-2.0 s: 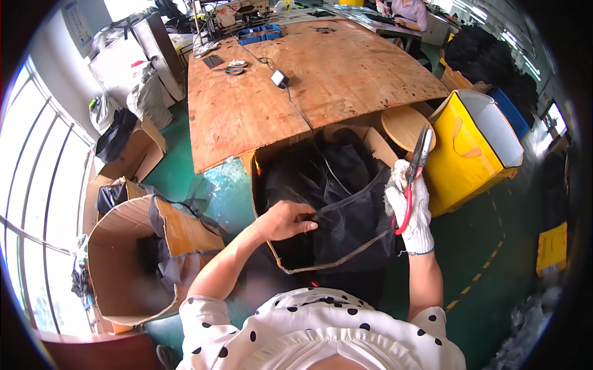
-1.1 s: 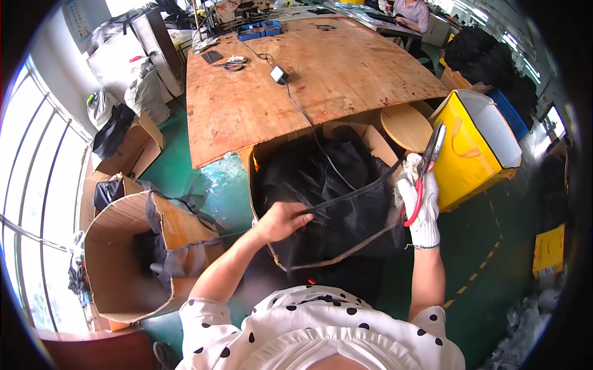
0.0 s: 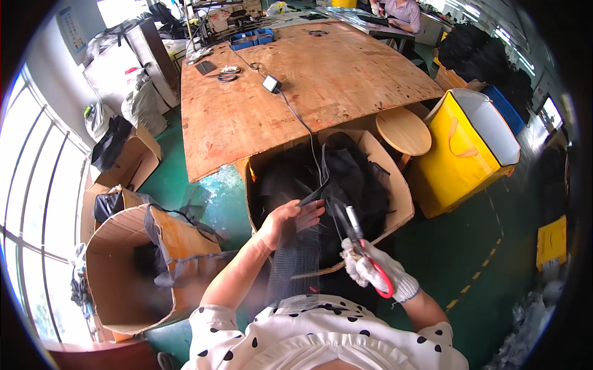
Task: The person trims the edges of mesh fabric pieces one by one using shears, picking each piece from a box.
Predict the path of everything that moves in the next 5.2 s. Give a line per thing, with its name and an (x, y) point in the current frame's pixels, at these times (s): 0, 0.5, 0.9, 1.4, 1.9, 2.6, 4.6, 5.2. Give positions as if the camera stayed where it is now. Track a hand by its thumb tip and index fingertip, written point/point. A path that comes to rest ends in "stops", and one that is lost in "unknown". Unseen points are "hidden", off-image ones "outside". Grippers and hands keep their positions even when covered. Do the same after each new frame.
red-handled shears: (362, 248) (343, 232) (338, 224) (365, 197) (432, 170) (421, 171) (362, 198) (407, 174)
black mesh piece: (296, 259) (300, 259) (305, 254) (318, 250) (357, 218) (353, 222) hidden hidden
black mesh piece: hidden hidden hidden hidden hidden (292, 274) (322, 248) (356, 228)
left hand: (299, 208)/(315, 201) (304, 218)/(317, 213) (305, 214)/(318, 209) (330, 216)/(331, 195) (315, 230)/(309, 217) (308, 212)/(318, 220) (339, 208)/(342, 195) (302, 231)/(299, 217)
right hand: (356, 240)/(350, 249) (337, 241)/(336, 249) (335, 231)/(332, 241) (352, 201)/(351, 197) (413, 178)/(422, 157) (402, 185)/(406, 165) (351, 209)/(356, 191) (388, 186)/(392, 167)

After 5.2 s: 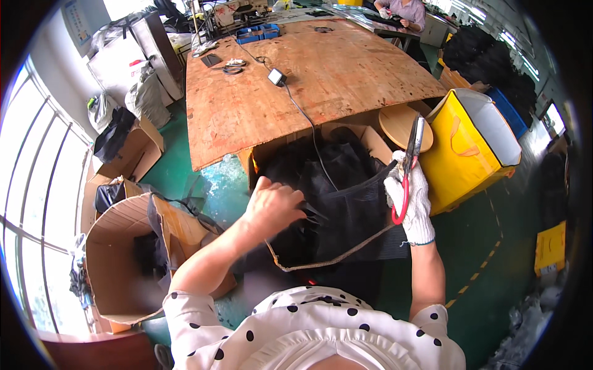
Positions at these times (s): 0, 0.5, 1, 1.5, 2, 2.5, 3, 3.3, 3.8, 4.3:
red-handled shears: (408, 166) (415, 164) (420, 164) (419, 165) (417, 242) (347, 228) (346, 209) (357, 215) (346, 220) (352, 217)
black mesh piece: (357, 217) (361, 212) (358, 223) (355, 206) (347, 169) (338, 161) (342, 158) hidden hidden hidden
black mesh piece: hidden hidden (282, 252) (297, 259) (303, 249) (305, 247) (310, 247) (309, 235) stops
left hand: (304, 219)/(301, 205) (313, 232)/(315, 208) (311, 211)/(312, 221) (304, 199)/(317, 206) (300, 185)/(308, 193) (301, 189)/(317, 190) (309, 189)/(325, 190) (308, 189)/(314, 198) (319, 200)/(319, 213) (318, 199)/(319, 212)
right hand: (389, 178)/(393, 159) (407, 164)/(404, 158) (402, 181)/(406, 158) (404, 168)/(408, 163) (412, 225)/(411, 228) (347, 225)/(336, 238) (348, 214)/(338, 226) (357, 211)/(348, 221) (343, 222)/(336, 231) (351, 218)/(343, 228)

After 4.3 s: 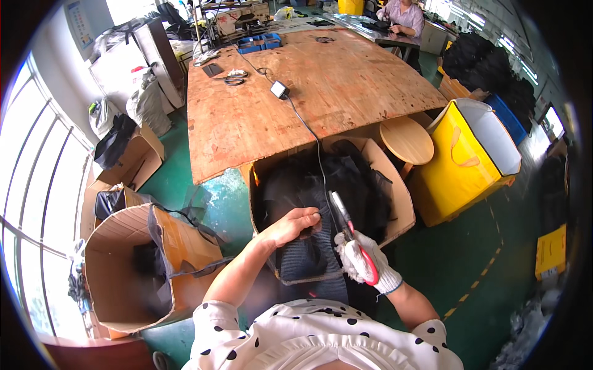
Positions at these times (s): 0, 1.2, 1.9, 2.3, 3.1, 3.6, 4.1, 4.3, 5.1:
red-handled shears: (352, 233) (415, 176) (409, 178) (443, 196) (346, 245) (342, 232) (361, 213) (383, 194) (399, 182)
black mesh piece: (310, 252) (346, 232) (348, 231) (339, 191) (336, 184) (344, 183) hidden hidden hidden
black mesh piece: hidden hidden (274, 275) (265, 263) (298, 259) (302, 256) (319, 257) (339, 239) (345, 233)
left hand: (319, 216)/(319, 228) (301, 296)/(311, 275) (294, 229)/(309, 232) (281, 211)/(297, 212) (302, 218)/(314, 218) (303, 218)/(316, 215) (328, 221)/(335, 203) (312, 233)/(307, 228) (297, 236)/(294, 223)
right hand: (351, 234)/(343, 244) (420, 169)/(414, 176) (390, 185)/(394, 174) (433, 188)/(429, 194) (343, 247)/(336, 257) (342, 237)/(333, 247) (350, 217)/(352, 206) (382, 181)/(381, 192) (398, 172)/(396, 179)

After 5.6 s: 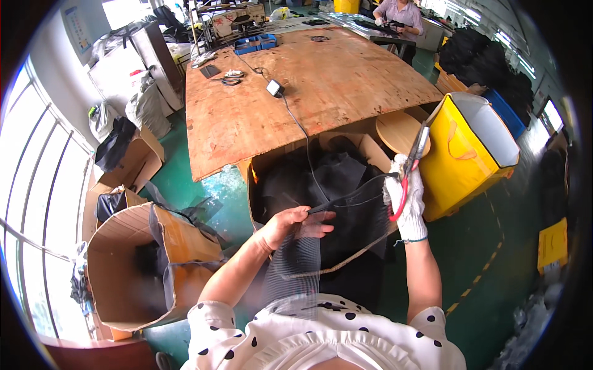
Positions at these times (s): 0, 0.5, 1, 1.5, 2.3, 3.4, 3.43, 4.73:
red-handled shears: (408, 167) (404, 236) (340, 234) (334, 220) (392, 178) (391, 170) (389, 168) (348, 224)
black mesh piece: (354, 222) (335, 179) (339, 175) (342, 174) hidden hidden hidden hidden
black mesh piece: (292, 264) (300, 254) (298, 256) (303, 251) (342, 219) (338, 214) (337, 214) (342, 173)
black mesh piece: hidden hidden hidden hidden hidden (271, 272) (272, 272) (307, 254)
left hand: (307, 212)/(317, 217) (295, 203)/(303, 204) (298, 209)/(307, 213) (303, 207)/(310, 212) (285, 232)/(277, 223) (287, 220)/(306, 223) (288, 220)/(308, 222) (316, 207)/(333, 207)
right hand: (393, 173)/(397, 164) (401, 220)/(396, 222) (338, 239)/(333, 247) (336, 225)/(328, 235) (389, 169)/(388, 175) (373, 180)/(376, 164) (372, 179)/(376, 164) (350, 227)/(339, 238)

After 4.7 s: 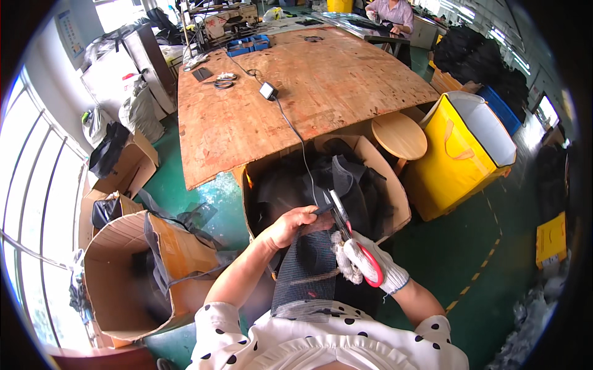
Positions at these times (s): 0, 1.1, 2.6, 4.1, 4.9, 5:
red-handled shears: (347, 233) (405, 175) (359, 254) (403, 180) (417, 174) (414, 174)
black mesh piece: (306, 264) (350, 235) (338, 181) hidden hidden hidden
black mesh piece: hidden hidden (303, 264) (346, 231) (361, 223) (360, 223)
left hand: (314, 216)/(332, 215) (300, 233)/(300, 223) (309, 210)/(327, 208) (299, 245)/(297, 232) (303, 211)/(322, 211) (303, 211)/(323, 211)
right hand: (350, 237)/(338, 247) (387, 183)/(395, 179) (359, 242)/(348, 253) (398, 169)/(397, 174) (399, 180)/(406, 163) (399, 179)/(405, 163)

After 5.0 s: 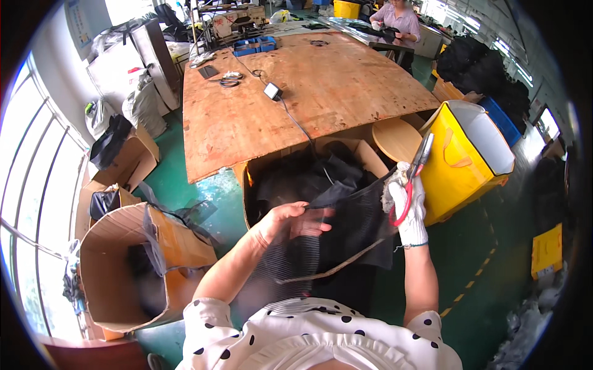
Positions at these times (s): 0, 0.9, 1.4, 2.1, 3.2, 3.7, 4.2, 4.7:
red-handled shears: (410, 177) (343, 245) (334, 227) (372, 194) (417, 186) (365, 248) (348, 235) (351, 220)
black mesh piece: (357, 222) (311, 178) (290, 186) hidden hidden hidden hidden hidden
black mesh piece: (283, 264) (291, 260) (296, 259) (325, 235) (339, 198) (343, 183) (347, 181) (345, 175)
black mesh piece: hidden hidden hidden hidden (267, 264) (297, 254) (299, 258) (302, 249)
left hand: (303, 207)/(321, 208) (294, 207)/(314, 204) (299, 209)/(314, 208) (330, 210)/(333, 195) (292, 205)/(312, 204) (313, 200)/(328, 205) (313, 208)/(326, 213) (311, 203)/(323, 203)
right hand: (396, 181)/(402, 166) (340, 244)/(336, 256) (331, 232)/(326, 241) (351, 208)/(358, 183) (404, 182)/(407, 178) (365, 239)/(357, 249) (347, 236)/(339, 245) (348, 225)/(342, 231)

